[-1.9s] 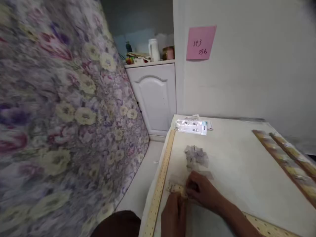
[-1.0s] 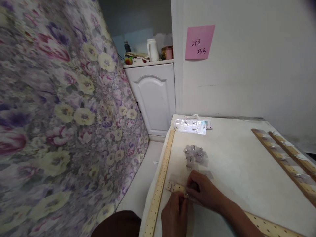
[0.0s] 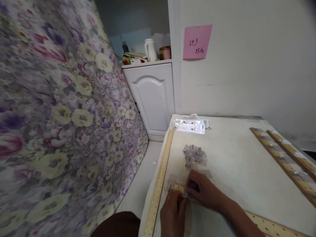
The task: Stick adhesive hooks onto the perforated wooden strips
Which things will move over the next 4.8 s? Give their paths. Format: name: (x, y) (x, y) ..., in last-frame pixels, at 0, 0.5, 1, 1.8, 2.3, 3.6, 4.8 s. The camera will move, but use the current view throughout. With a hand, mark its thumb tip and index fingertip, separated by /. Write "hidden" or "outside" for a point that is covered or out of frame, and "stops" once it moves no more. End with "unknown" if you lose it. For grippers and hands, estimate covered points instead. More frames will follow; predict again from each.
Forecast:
clear adhesive hook: (186, 192) (186, 193) (186, 193) (186, 192) (186, 191) (188, 181) (188, 181)
clear adhesive hook: (206, 173) (206, 173) (206, 173) (206, 173) (206, 173) (206, 173) (209, 167)
left hand: (183, 199)/(185, 202) (184, 198)/(185, 201) (183, 199)/(185, 201) (180, 208)/(186, 200) (177, 210)/(185, 200) (187, 202)/(191, 205) unknown
right hand: (192, 190)/(190, 189) (193, 190)/(190, 188) (192, 191)/(190, 188) (190, 192)/(188, 187) (192, 186)/(193, 188) (224, 208)/(223, 201) (213, 170)/(212, 171)

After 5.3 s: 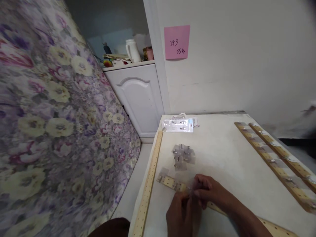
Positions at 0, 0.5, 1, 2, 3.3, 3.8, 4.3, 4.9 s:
left hand: (191, 198)/(190, 199) (194, 201)/(196, 201) (192, 208)/(196, 204) (191, 213)/(193, 199) stops
right hand: (193, 194)/(196, 191) (196, 186)/(190, 184) (195, 185)/(190, 182) (195, 186)/(191, 184) stops

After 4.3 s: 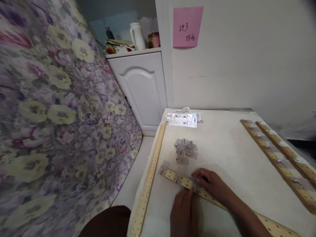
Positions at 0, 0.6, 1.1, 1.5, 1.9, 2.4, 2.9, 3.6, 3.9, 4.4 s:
left hand: (190, 205)/(193, 190) (191, 205)/(193, 191) (190, 205)/(192, 191) (190, 205)/(193, 191) (188, 206)/(193, 191) (190, 204)/(195, 191) (190, 203)/(195, 191) (185, 204)/(190, 189) (185, 198)/(190, 187) (187, 192)/(191, 194)

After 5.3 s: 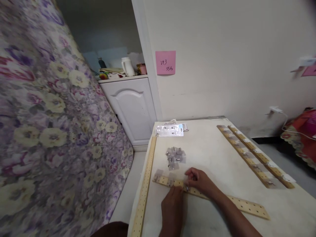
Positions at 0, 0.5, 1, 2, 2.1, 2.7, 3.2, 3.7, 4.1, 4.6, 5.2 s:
clear adhesive hook: (182, 159) (182, 157) (184, 162) (204, 191) stops
left hand: (179, 192)/(184, 193) (177, 199)/(183, 194) (178, 200)/(184, 198) (202, 201)/(205, 202) (202, 200)/(205, 202) (203, 202)/(207, 201) (204, 203)/(208, 200) (204, 202)/(208, 200) (205, 203)/(208, 200) (203, 211)/(201, 197) (201, 214)/(203, 196)
right hand: (188, 182)/(187, 177) (188, 159)/(187, 159) (189, 162)/(191, 164) (202, 180)/(205, 185) (203, 181)/(203, 185) stops

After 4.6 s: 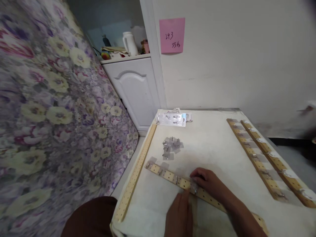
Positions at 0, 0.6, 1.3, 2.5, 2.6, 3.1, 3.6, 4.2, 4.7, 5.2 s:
clear adhesive hook: (169, 156) (169, 156) (169, 156) (169, 156) (169, 156) (169, 156) (167, 155) (201, 168) (219, 194) (221, 200)
left hand: (187, 206)/(189, 193) (186, 208)/(192, 191) (186, 208)/(192, 192) (186, 207)/(193, 192) (186, 208)/(193, 192) (177, 181)/(180, 180) (163, 154)/(164, 157) (197, 169)/(200, 174) (218, 203)/(222, 203) (213, 217)/(219, 221)
right hand: (196, 179)/(192, 180) (196, 179)/(192, 180) (196, 179)/(192, 179) (196, 188)/(190, 177) (198, 185)/(192, 175) (214, 185)/(209, 181) (214, 184)/(209, 180) (220, 181)/(213, 173) (223, 189)/(220, 187) (223, 192)/(219, 193)

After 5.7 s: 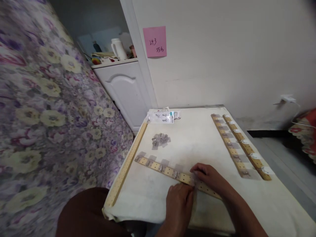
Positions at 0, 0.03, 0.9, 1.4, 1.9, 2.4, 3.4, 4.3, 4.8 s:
left hand: (191, 193)/(195, 193) (191, 193)/(195, 193) (189, 192)/(193, 194) (189, 192)/(194, 194) (189, 193)/(194, 193) (189, 193)/(194, 193) (187, 200)/(191, 185) stops

